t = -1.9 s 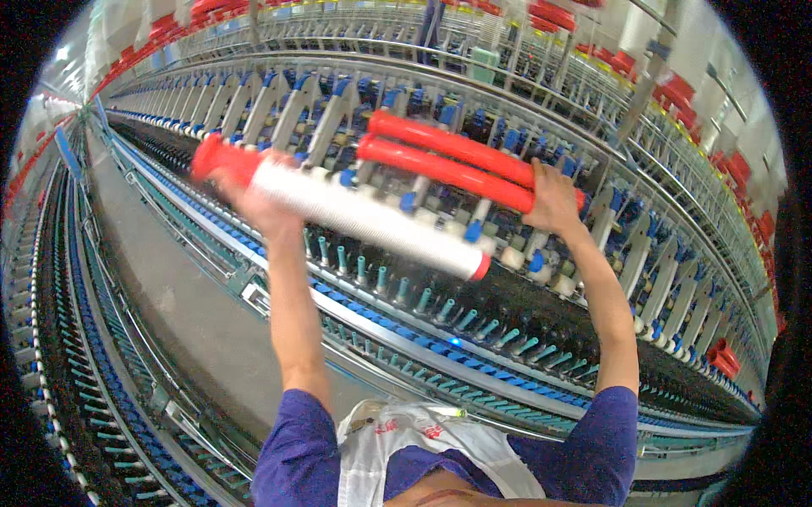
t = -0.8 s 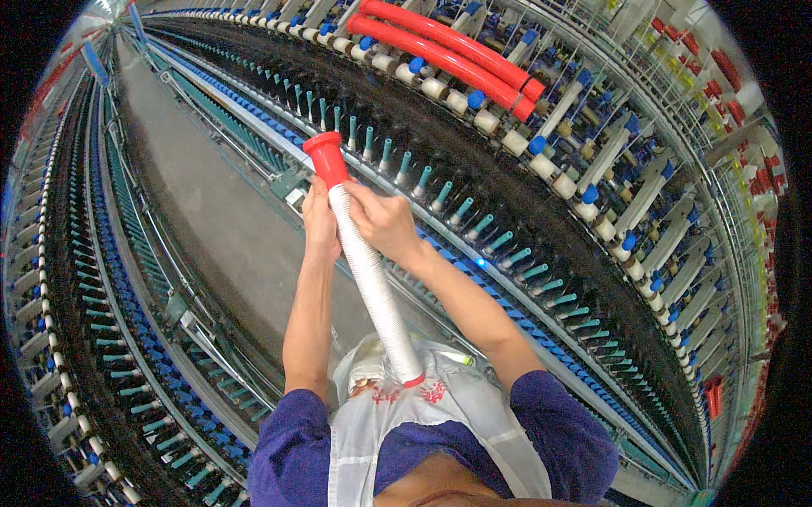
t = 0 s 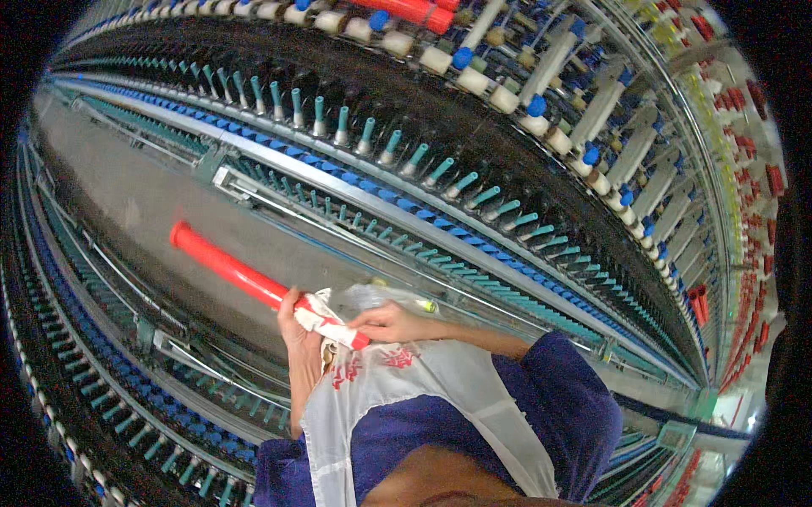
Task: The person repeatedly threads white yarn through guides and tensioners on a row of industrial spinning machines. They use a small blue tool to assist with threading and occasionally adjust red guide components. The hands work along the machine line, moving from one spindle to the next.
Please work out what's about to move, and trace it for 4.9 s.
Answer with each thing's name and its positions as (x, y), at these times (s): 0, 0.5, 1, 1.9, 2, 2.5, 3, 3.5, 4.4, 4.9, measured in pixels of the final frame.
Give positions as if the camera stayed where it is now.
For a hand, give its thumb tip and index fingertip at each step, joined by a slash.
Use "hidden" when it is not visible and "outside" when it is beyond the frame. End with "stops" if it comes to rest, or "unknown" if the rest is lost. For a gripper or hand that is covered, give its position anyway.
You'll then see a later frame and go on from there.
red bobbin tube with leftover white roving: (266, 290) (392, 148) (343, 139) outside outside outside stops
left hand: (298, 293)/(299, 292) (375, 315)/(371, 300) (350, 311)/(345, 305) (364, 320)/(369, 317) (376, 290)/(375, 289) (446, 151)/(446, 160) (436, 181)/(437, 181) (287, 300)/(283, 299) (441, 178)/(437, 180) (474, 98)/(489, 93)
right hand: (367, 333)/(355, 327) (347, 246)/(350, 225) (299, 225)/(306, 209) outside outside (485, 327)/(483, 330) (466, 316)/(467, 314) (462, 164)/(461, 185) (458, 348)/(458, 346) (558, 162)/(563, 147)

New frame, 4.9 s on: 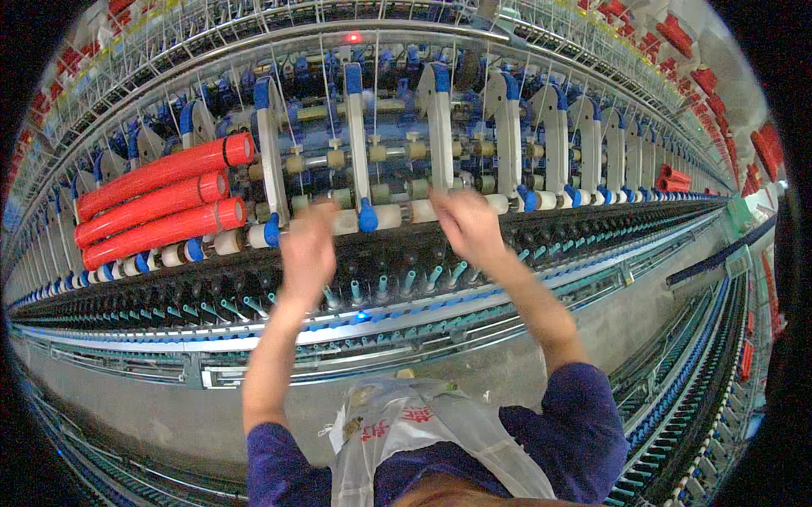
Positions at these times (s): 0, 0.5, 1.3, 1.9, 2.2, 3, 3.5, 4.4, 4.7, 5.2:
empty red bobbin tube: hidden hidden hidden (568, 186) (594, 170) (609, 183) stops
left hand: (324, 231)/(333, 215) (322, 120)/(330, 102) (324, 178)/(324, 180) (309, 188)/(319, 182) (300, 191)/(308, 180) (322, 192)/(319, 176) (610, 374)/(636, 344) unknown
right hand: (442, 218)/(436, 202) (408, 111)/(396, 91) unknown

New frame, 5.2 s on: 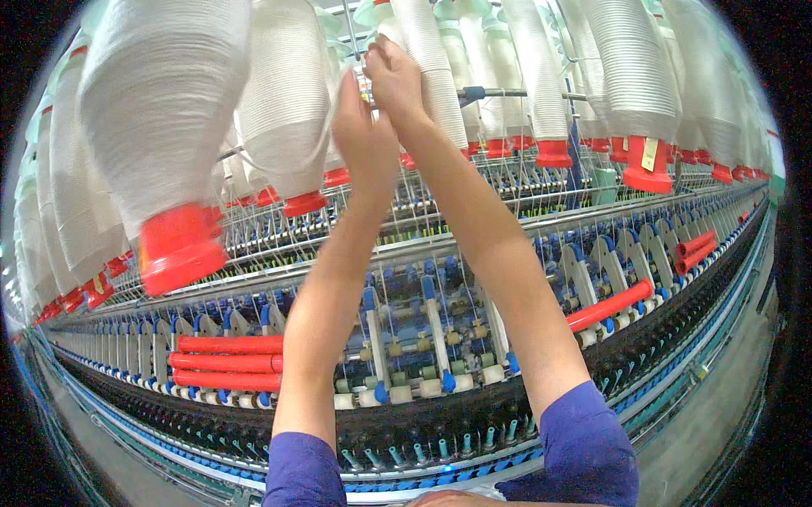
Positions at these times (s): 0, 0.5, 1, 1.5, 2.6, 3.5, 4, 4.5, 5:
left hand: (374, 103)/(360, 73) (388, 96)/(366, 78) (377, 190)/(378, 185) (418, 262)/(418, 258) (421, 300)/(419, 309) (416, 333)/(408, 334) (438, 420)/(440, 412) outside outside
right hand: (364, 57)/(372, 44) (355, 44)/(359, 44) (362, 108)/(374, 104) (404, 251)/(415, 245) (453, 323)/(450, 340) (454, 386)/(447, 396) (466, 405)/(438, 412) (463, 495)/(468, 497) (439, 498)/(441, 494)

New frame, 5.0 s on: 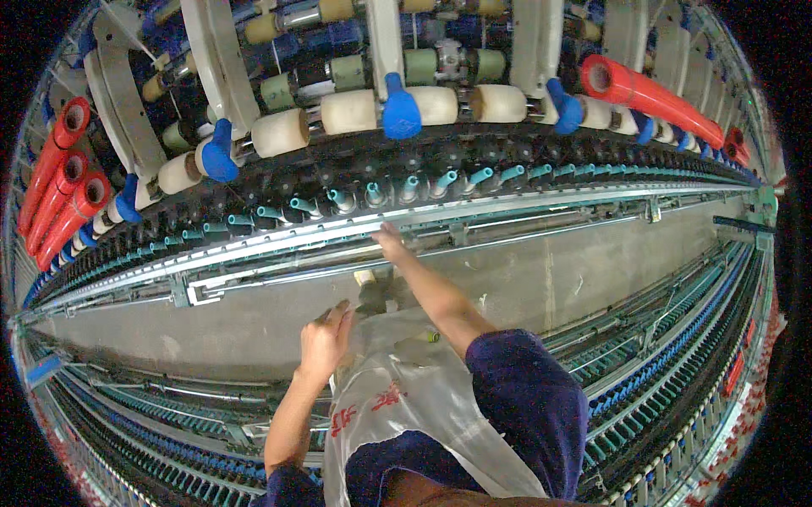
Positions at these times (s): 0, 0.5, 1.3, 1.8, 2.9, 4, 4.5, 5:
teal bobbin with white yarn: hidden hidden (213, 280) (165, 311) (223, 338) (203, 269) (304, 210) (243, 224)
left hand: (349, 320)/(346, 310) (356, 287)/(352, 280) (178, 247)/(197, 219) (198, 282)/(207, 251) (264, 321)/(284, 296) (217, 270)/(206, 259) (331, 215)/(324, 203) (350, 249)/(350, 251)
right hand: (370, 233)/(372, 226) (338, 241)/(339, 237) (318, 295)/(312, 274) (265, 299)/(260, 268) (272, 216)/(275, 217) (329, 215)/(328, 198) (205, 216)/(219, 241) (294, 193)/(304, 197)

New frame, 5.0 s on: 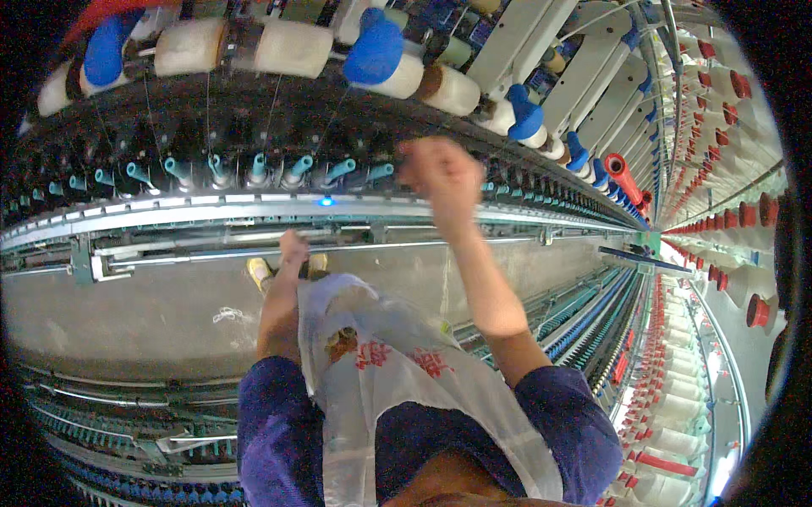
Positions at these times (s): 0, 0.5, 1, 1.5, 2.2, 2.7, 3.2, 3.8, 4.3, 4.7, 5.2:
teal bobbin with white yarn: hidden hidden hidden (602, 235) (602, 235) (562, 210) (645, 245) (655, 259) (689, 284) (642, 265) (564, 271)
left hand: (306, 229)/(304, 232) (381, 126)/(379, 118) (452, 180)/(467, 157) (515, 78)/(505, 68) (333, 340)/(332, 336) (402, 185)/(389, 168) (555, 162)/(554, 118) (478, 65)/(502, 12) (530, 199)/(519, 174) (479, 210)/(484, 183) (467, 244)/(455, 217)
right hand: (410, 155)/(396, 162) (470, 40)/(476, 32) (467, 279)/(478, 269) (476, 264)/(482, 261) (399, 254)/(400, 251) (415, 252)/(418, 249) (472, 246)/(482, 214) (510, 255)/(500, 223) (532, 253)/(480, 260) (486, 236)/(465, 230) (477, 211)/(470, 214)

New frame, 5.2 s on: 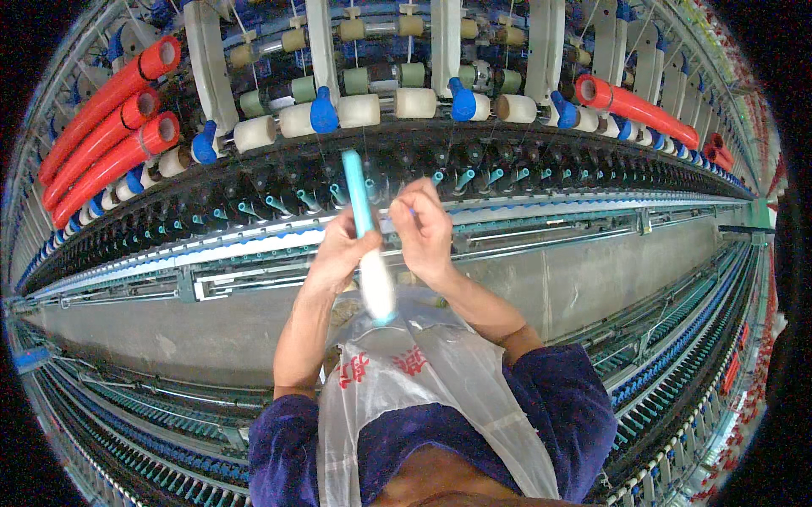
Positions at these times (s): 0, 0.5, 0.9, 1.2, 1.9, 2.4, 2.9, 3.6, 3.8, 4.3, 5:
teal bobbin with white yarn: (368, 238) (250, 279) (280, 274) (357, 221) (364, 193) (364, 193) hidden hidden hidden hidden hidden
left hand: (378, 234)/(387, 213) (257, 271)/(253, 261) (275, 254)/(276, 248) (348, 227)/(339, 211) (392, 232)/(395, 241) (437, 216)/(438, 206) (359, 275)/(362, 266) (173, 327)/(175, 320) (147, 346)/(149, 342) (107, 364)/(111, 364) (71, 342)/(73, 342)
right hand: (393, 202)/(395, 206) (419, 228)/(409, 217) (408, 210)/(406, 198) (399, 184)/(404, 188) (425, 139)/(413, 156) (417, 194)/(413, 179) (470, 84)/(463, 69) (178, 291)/(178, 279) (127, 321)/(126, 313) (85, 342)/(86, 335) (49, 315)/(49, 311)

